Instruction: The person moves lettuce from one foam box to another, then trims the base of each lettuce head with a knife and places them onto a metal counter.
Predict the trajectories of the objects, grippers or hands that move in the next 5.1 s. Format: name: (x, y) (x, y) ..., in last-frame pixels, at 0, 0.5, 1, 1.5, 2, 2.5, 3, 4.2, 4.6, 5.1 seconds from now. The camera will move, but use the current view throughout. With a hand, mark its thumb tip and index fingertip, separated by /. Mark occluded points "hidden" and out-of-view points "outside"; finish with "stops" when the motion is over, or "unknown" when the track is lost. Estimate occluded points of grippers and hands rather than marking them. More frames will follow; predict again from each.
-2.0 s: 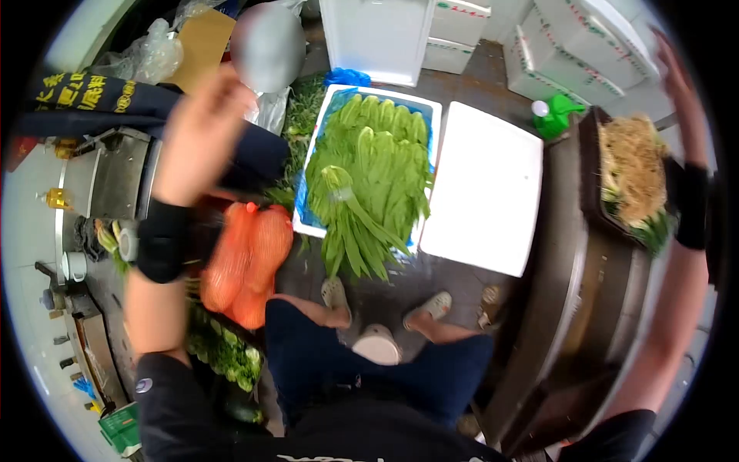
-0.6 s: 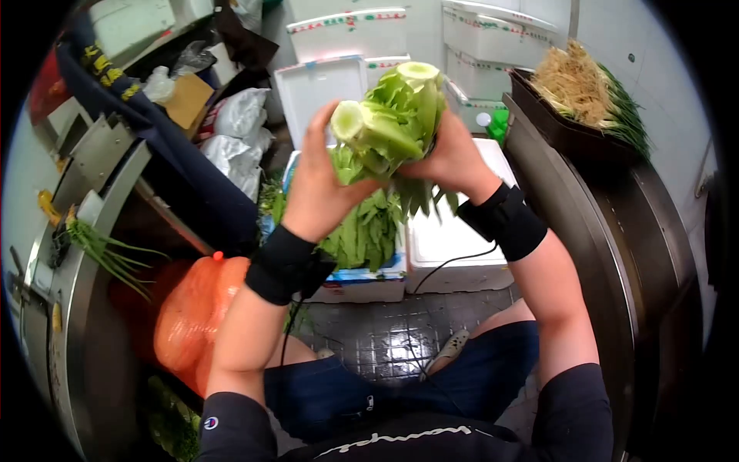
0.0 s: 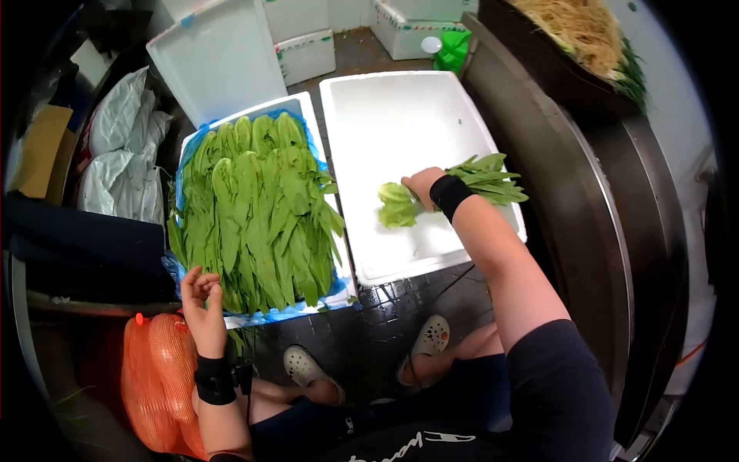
taped lettuce bundle: (448, 191) (427, 231) (397, 164) (410, 168) (419, 232) (422, 231) (374, 211) (343, 235) (343, 235) hidden
left hand: (214, 282)/(203, 265) (214, 261)/(204, 244) (212, 262)/(203, 243) (210, 265)/(202, 247) (215, 264)/(207, 247) (224, 260)/(217, 243) (228, 261)/(219, 243) (220, 250)/(216, 240) (223, 262)/(220, 252) (196, 278)/(194, 269)
right hand: (431, 202)/(410, 182) (418, 246)/(393, 228) (395, 149)/(409, 126) (396, 191)/(390, 189) (408, 249)/(393, 232) (401, 252)/(390, 239) (375, 244)/(373, 245) (376, 157)/(384, 149) (214, 176)/(225, 153) (213, 184)/(221, 152)

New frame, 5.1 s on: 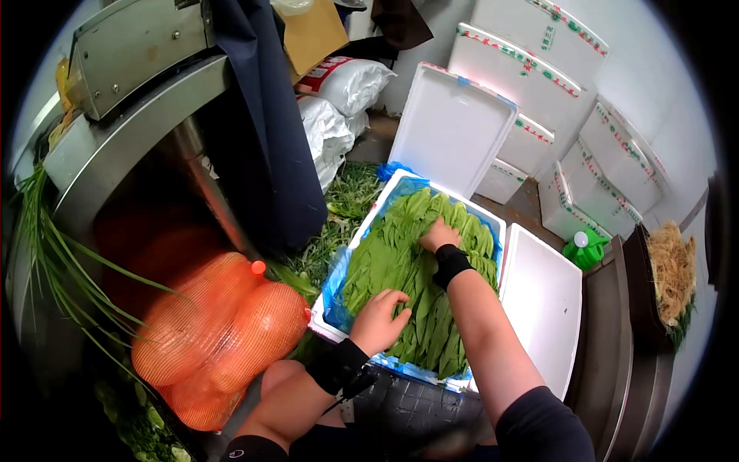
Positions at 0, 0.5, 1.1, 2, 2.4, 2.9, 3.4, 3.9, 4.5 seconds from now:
lettuce head: (420, 263) (430, 254) (447, 391) outside (458, 406) (327, 367) (328, 382) (382, 430) (450, 392)
curved knife with wooden handle: hidden hidden hidden hidden hidden hidden hidden (517, 441) (506, 400)
left hand: (407, 307)/(404, 297) (410, 311)/(407, 299) (443, 372)/(413, 341) (541, 410)/(599, 414) (487, 392)/(464, 343) (416, 341)/(399, 291) (411, 406)/(380, 364) (458, 402)/(476, 383) (469, 389)/(493, 367)
right hand: (418, 234)/(438, 216) (424, 228)/(434, 212) (471, 388)/(482, 358) (574, 437)/(625, 405) (607, 383)/(638, 309) unknown

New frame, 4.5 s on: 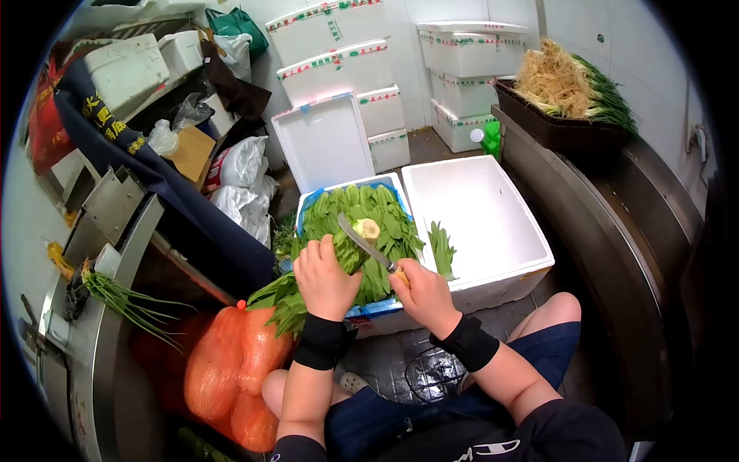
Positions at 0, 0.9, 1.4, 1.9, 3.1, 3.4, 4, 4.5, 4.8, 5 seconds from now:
left hand: (352, 267)/(331, 238) (352, 267)/(328, 239) (351, 266)/(328, 240) (352, 268)/(327, 241) (344, 265)/(316, 241) (349, 268)/(321, 242) (348, 268)/(320, 242) (347, 266)/(324, 241) (346, 264)/(319, 240) (346, 266)/(317, 241)

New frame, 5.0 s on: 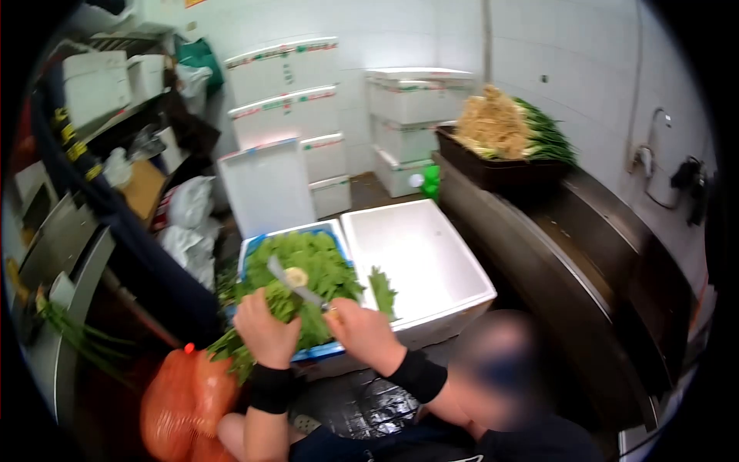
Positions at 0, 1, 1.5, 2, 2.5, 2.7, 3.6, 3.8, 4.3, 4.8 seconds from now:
lettuce head: (266, 312) (254, 312) (259, 313) (259, 314) (253, 310) (254, 311) (256, 313) (257, 310) (259, 304) (159, 327)
curved knife with wooden handle: (314, 298) (323, 289) (306, 304) (306, 301) (317, 289) (299, 298) (306, 300) (307, 296) (317, 263) (314, 285)
thin lettuce stem slice: hidden hidden hidden hidden hidden hidden hidden hidden (303, 254) (302, 278)
left hand: (291, 311)/(263, 287) (276, 308)/(250, 287) (280, 309)/(254, 288) (283, 310)/(257, 289) (277, 308)/(248, 287) (280, 309)/(251, 288) (281, 311)/(253, 289) unknown
right hand: (328, 316)/(335, 306) (335, 309)/(344, 304) (323, 322)/(332, 314) (321, 318)/(332, 313) (328, 311)/(338, 304) (316, 318)/(326, 311) (320, 314)/(333, 311) (323, 313)/(336, 309) (329, 280)/(341, 279) (332, 298)/(338, 291)

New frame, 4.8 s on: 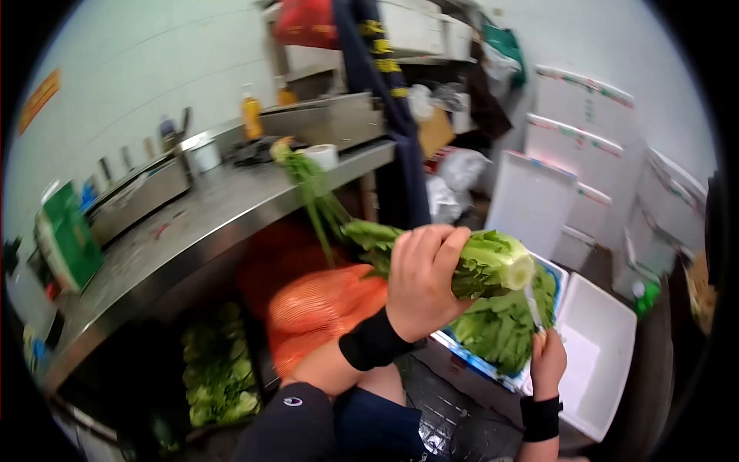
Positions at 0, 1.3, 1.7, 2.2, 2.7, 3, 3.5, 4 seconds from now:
lettuce head: (445, 256) (234, 185) (234, 185) (234, 185) (234, 185) (234, 185) (230, 186) (538, 223)
curved knife with wooden handle: (535, 314) (519, 323) (503, 326) (486, 333) (500, 331) (485, 331) (494, 335) (544, 314)
thin lettuce stem slice: (531, 301) (514, 308) (499, 310) (478, 310) hidden hidden hidden hidden
left hand: (472, 279)/(470, 227) (221, 173)/(219, 142) (460, 322)/(459, 310) (477, 316)/(470, 308) (405, 283)/(408, 275) (220, 201)/(259, 207) (262, 198)/(269, 194) (452, 307)/(437, 275)
right hand: (537, 334)/(544, 333) (518, 342)/(527, 335) (501, 351)/(513, 343) (485, 356)/(496, 346) (497, 352)/(506, 342) (484, 353)/(490, 346) (491, 358)/(499, 351) (556, 311)/(543, 303)

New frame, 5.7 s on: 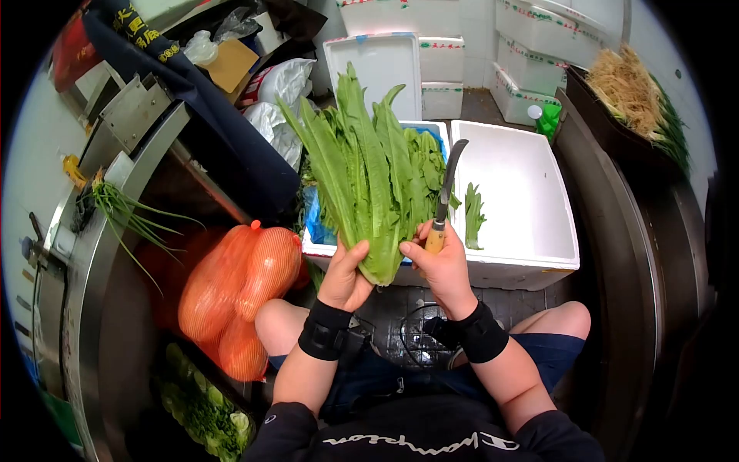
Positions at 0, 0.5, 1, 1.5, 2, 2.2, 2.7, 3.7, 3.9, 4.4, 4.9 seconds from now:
lettuce head: (367, 191) (354, 199) (348, 204) (350, 205) (282, 184) (230, 186) (193, 238) (222, 248) (246, 220) (366, 198) (388, 198)
curved knife with wooden handle: (442, 208) (470, 232) (346, 85) (399, 207) (416, 209) (430, 202) (392, 228) (395, 228) (351, 234) (407, 211) (423, 217)
single lettuce leaf: hidden (457, 178) (330, 80) hidden hidden hidden hidden hidden hidden hidden hidden
left hand: (366, 241)/(365, 210) (353, 224)/(368, 212) (356, 233)/(366, 223) (332, 226)/(359, 216) (268, 210)/(282, 197) (222, 219)/(220, 207) (191, 282)/(169, 260) (232, 286)/(193, 269) (259, 275)/(209, 247) (350, 236)/(332, 223) (370, 227)/(355, 216)
right hand: (403, 243)/(421, 233) (408, 249)/(424, 235) (331, 105)/(335, 101) (378, 229)/(388, 232) (395, 235)/(401, 237) (413, 226)/(418, 229) (386, 254)/(392, 254) (385, 257)/(393, 256) (329, 260)/(334, 254) (370, 245)/(381, 223) (384, 243)/(397, 227)

